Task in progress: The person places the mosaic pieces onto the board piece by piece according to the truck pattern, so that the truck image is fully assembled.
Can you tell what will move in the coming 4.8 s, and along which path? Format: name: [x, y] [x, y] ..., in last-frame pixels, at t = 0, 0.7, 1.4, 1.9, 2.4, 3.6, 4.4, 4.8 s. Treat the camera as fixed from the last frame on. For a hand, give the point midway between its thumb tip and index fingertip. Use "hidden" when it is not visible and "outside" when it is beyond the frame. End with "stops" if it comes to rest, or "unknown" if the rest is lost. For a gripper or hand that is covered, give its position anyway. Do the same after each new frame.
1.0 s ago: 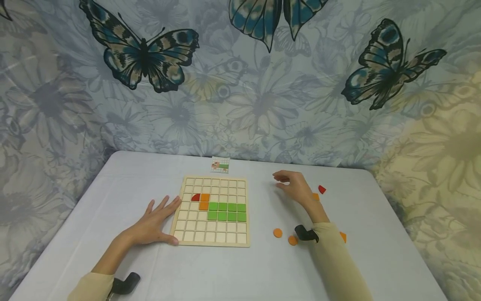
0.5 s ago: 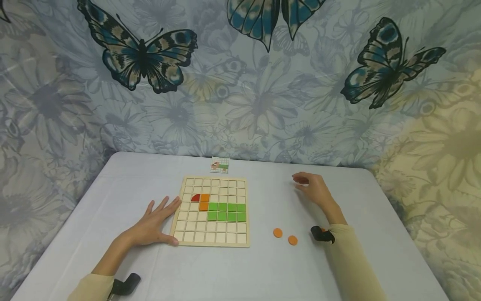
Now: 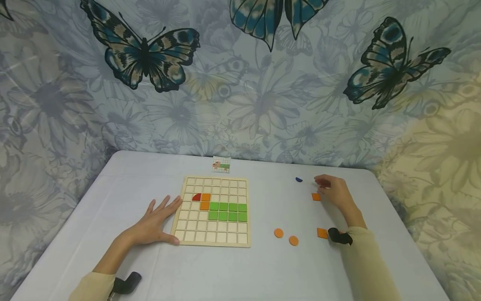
red quarter-circle mosaic piece: [322, 187] [322, 189] [321, 190] [317, 189] [307, 187] [274, 185] [258, 185] [246, 191]
right hand: [324, 184] [332, 187] [331, 189] [326, 188] [316, 187] [282, 186] [264, 186] [253, 191]

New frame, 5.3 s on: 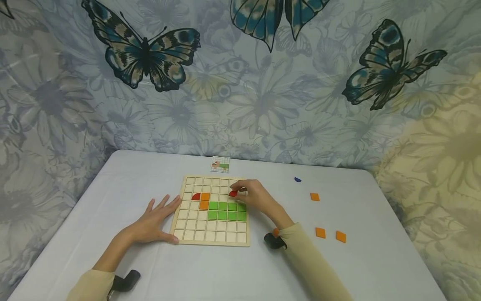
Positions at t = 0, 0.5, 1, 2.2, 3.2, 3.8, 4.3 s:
red quarter-circle mosaic piece: [233, 193] [219, 199] [205, 202] [187, 202] stops
right hand: [238, 195] [224, 199] [210, 202] [191, 201] [190, 202] [202, 203] [211, 204]

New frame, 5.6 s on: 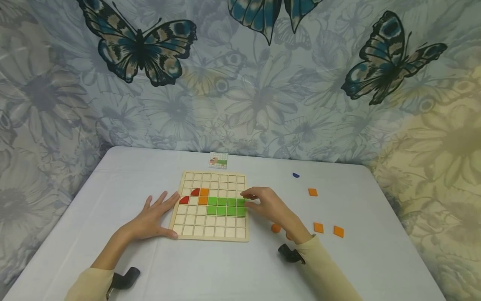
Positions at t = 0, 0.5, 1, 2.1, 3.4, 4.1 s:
orange square mosaic piece: [318, 227] hidden hidden [319, 227] [301, 214] [287, 209]
right hand: [250, 202] [273, 204] [305, 210] [327, 227] [310, 214] [295, 209]

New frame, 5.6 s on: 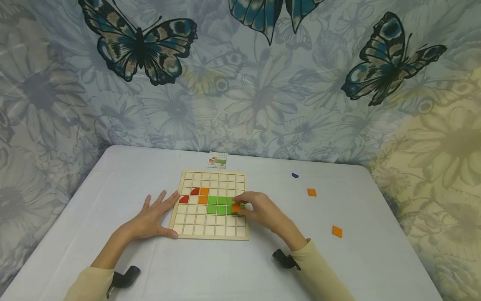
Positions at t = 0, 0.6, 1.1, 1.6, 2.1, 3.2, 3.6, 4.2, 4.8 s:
orange square mosaic piece: [236, 208] [223, 204] [211, 205] [203, 207] stops
right hand: [242, 209] [228, 205] [217, 205] [208, 207] [206, 209] [208, 211] [223, 207] [246, 203] [267, 208]

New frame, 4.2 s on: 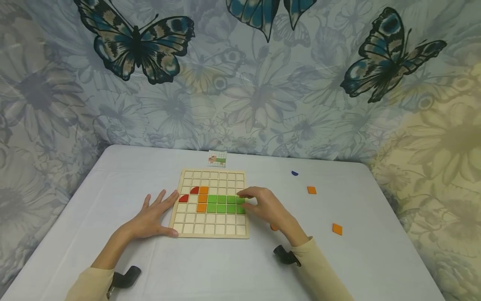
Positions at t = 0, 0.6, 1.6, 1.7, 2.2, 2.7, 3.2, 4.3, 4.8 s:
orange square mosaic piece: [337, 229] [337, 229] [337, 229] [337, 229] [337, 229] [337, 228] [335, 225] [305, 210] [290, 207]
right hand: [246, 202] [267, 206] [319, 211] [324, 213] [340, 220] [346, 229] [344, 225] [313, 208] [296, 204]

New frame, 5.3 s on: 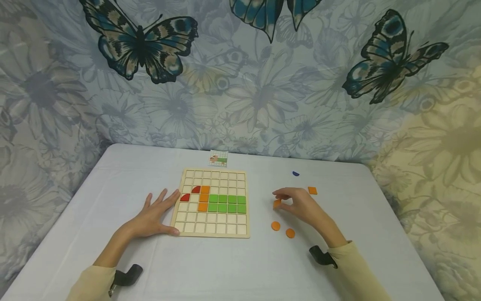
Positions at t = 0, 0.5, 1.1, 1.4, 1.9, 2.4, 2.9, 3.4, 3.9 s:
orange square mosaic piece: [277, 204] [260, 201] [238, 203] [228, 205] [213, 207] [198, 208] [194, 207] stops
right hand: [282, 203] [265, 200] [241, 203] [231, 204] [215, 207] [200, 208] [198, 206] [196, 208] [204, 205]

